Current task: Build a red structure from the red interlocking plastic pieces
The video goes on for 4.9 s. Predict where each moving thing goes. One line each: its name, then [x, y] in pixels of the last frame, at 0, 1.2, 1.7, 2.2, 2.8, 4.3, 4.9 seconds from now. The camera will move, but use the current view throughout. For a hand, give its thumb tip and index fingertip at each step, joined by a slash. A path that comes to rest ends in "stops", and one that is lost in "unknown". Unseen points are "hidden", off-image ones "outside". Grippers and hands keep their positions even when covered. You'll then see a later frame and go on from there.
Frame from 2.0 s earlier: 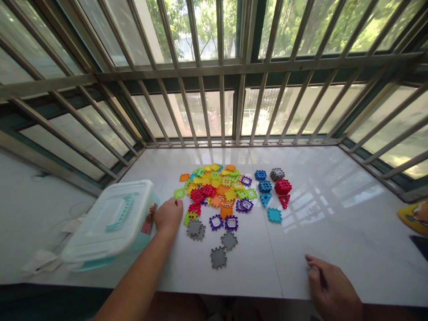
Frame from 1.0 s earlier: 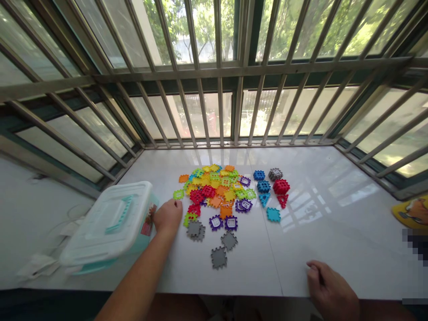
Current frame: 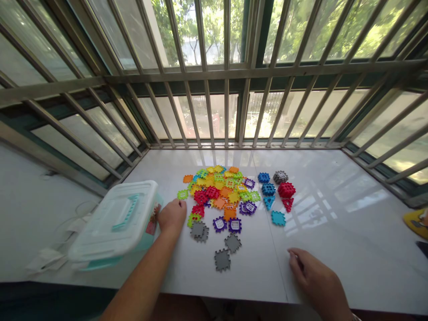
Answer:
red square window tile: [198, 212] [193, 212] [216, 213] [232, 211] [266, 237] [264, 249] [280, 224]
red square window tile: [199, 209] [193, 209] [215, 209] [228, 215] stops
right hand: [291, 257]/[289, 253] [198, 214]/[194, 211] [218, 219]/[217, 212] [234, 217]/[235, 215] [262, 243]/[269, 230] [258, 251]/[269, 234] [275, 228]/[284, 211]

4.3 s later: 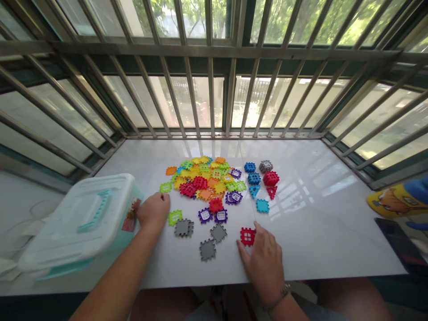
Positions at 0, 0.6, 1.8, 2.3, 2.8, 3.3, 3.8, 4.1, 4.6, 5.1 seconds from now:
red square window tile: [248, 236] [263, 211] [271, 176] stops
red square window tile: [215, 205] [215, 205] [215, 205] [215, 205] [215, 205] [215, 205] [215, 205] [226, 209] [251, 233] [249, 235]
right hand: [242, 239]/[252, 221] [258, 216]/[268, 199] [268, 177]/[273, 165] [267, 180]/[273, 165] [267, 178]/[274, 163] [226, 199]/[223, 185] [212, 213]/[210, 198] [224, 204]/[223, 202] [249, 238]/[250, 222] [249, 243]/[250, 224]

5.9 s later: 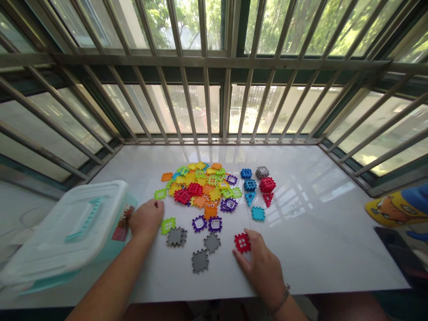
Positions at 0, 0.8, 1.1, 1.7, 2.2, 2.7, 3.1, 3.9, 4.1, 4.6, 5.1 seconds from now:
red square window tile: [243, 243] [242, 242] [242, 242] [242, 242] [248, 238] [270, 184] [269, 183] stops
right hand: [239, 248]/[245, 231] [238, 248]/[244, 231] [238, 247]/[244, 232] [237, 249]/[244, 232] [245, 244]/[252, 225] [267, 189]/[278, 176] [265, 184]/[274, 173] [265, 184]/[271, 171] [265, 183]/[270, 171] [260, 184]/[263, 173] [189, 205]/[190, 189]

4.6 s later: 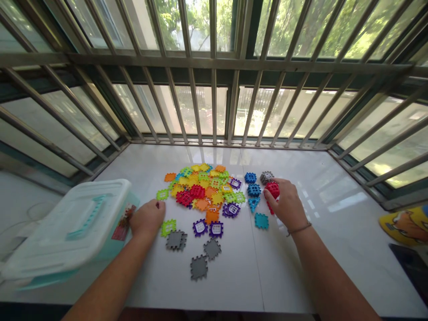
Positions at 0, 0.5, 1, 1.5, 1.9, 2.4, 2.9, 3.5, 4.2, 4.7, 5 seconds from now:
red square window tile: hidden hidden [186, 195] [182, 201] [186, 195] [205, 185] [251, 237] [258, 244] [262, 242] [281, 245] [279, 246]
red square window tile: hidden hidden hidden hidden hidden hidden [253, 241] [254, 286] stops
red square window tile: hidden hidden [179, 199] [179, 199] [182, 191] [196, 181] [237, 224] [239, 237] [235, 248] stops
red square window tile: hidden hidden hidden hidden hidden hidden [252, 238] [256, 247] [254, 252] [255, 259] [255, 259]
right hand: [265, 190]/[269, 179] [190, 208]/[192, 191] [176, 206]/[180, 195] [180, 204]/[183, 199] [184, 197]/[183, 196] [197, 184]/[200, 184] [243, 233]/[241, 230] [250, 240]/[252, 235] [268, 237]/[264, 232] [277, 246]/[285, 233] [278, 255]/[285, 236]

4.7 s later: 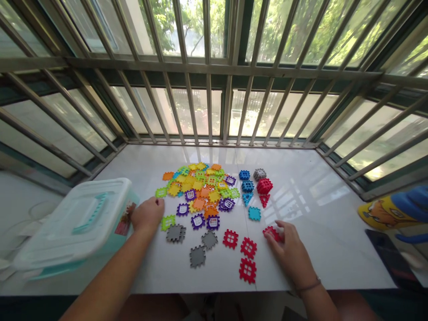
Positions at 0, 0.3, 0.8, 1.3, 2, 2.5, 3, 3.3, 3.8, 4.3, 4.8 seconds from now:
red square window tile: [272, 234] [270, 234] [271, 232] [275, 231] [274, 231] [272, 230] [273, 229] [273, 230] [274, 231] [275, 194] [266, 184]
right hand: [268, 235]/[275, 224] [268, 242]/[275, 226] [267, 238]/[278, 223] [271, 236]/[278, 222] [270, 234]/[279, 223] [269, 235]/[277, 222] [268, 234]/[279, 222] [268, 234]/[277, 222] [270, 235]/[279, 223] [270, 198]/[281, 184] [263, 186]/[271, 174]

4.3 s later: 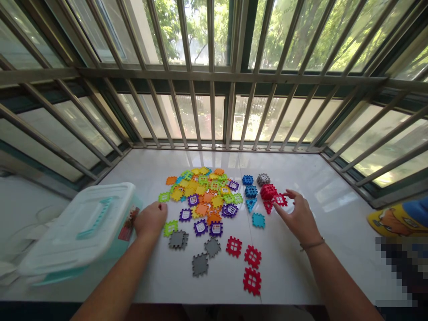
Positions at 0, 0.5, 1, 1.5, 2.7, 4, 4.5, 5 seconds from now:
red square window tile: [280, 200] [270, 189] stops
red square window tile: [251, 281] [251, 281] [251, 281] [251, 281] [268, 294] [279, 251] [279, 247] [282, 207]
right hand: [274, 204]/[286, 190] [267, 192]/[276, 180] [266, 191]/[273, 179] [271, 199]/[277, 187] [270, 297]/[263, 289] [276, 258]/[280, 238] [274, 249]/[280, 233] [277, 210]/[285, 195]

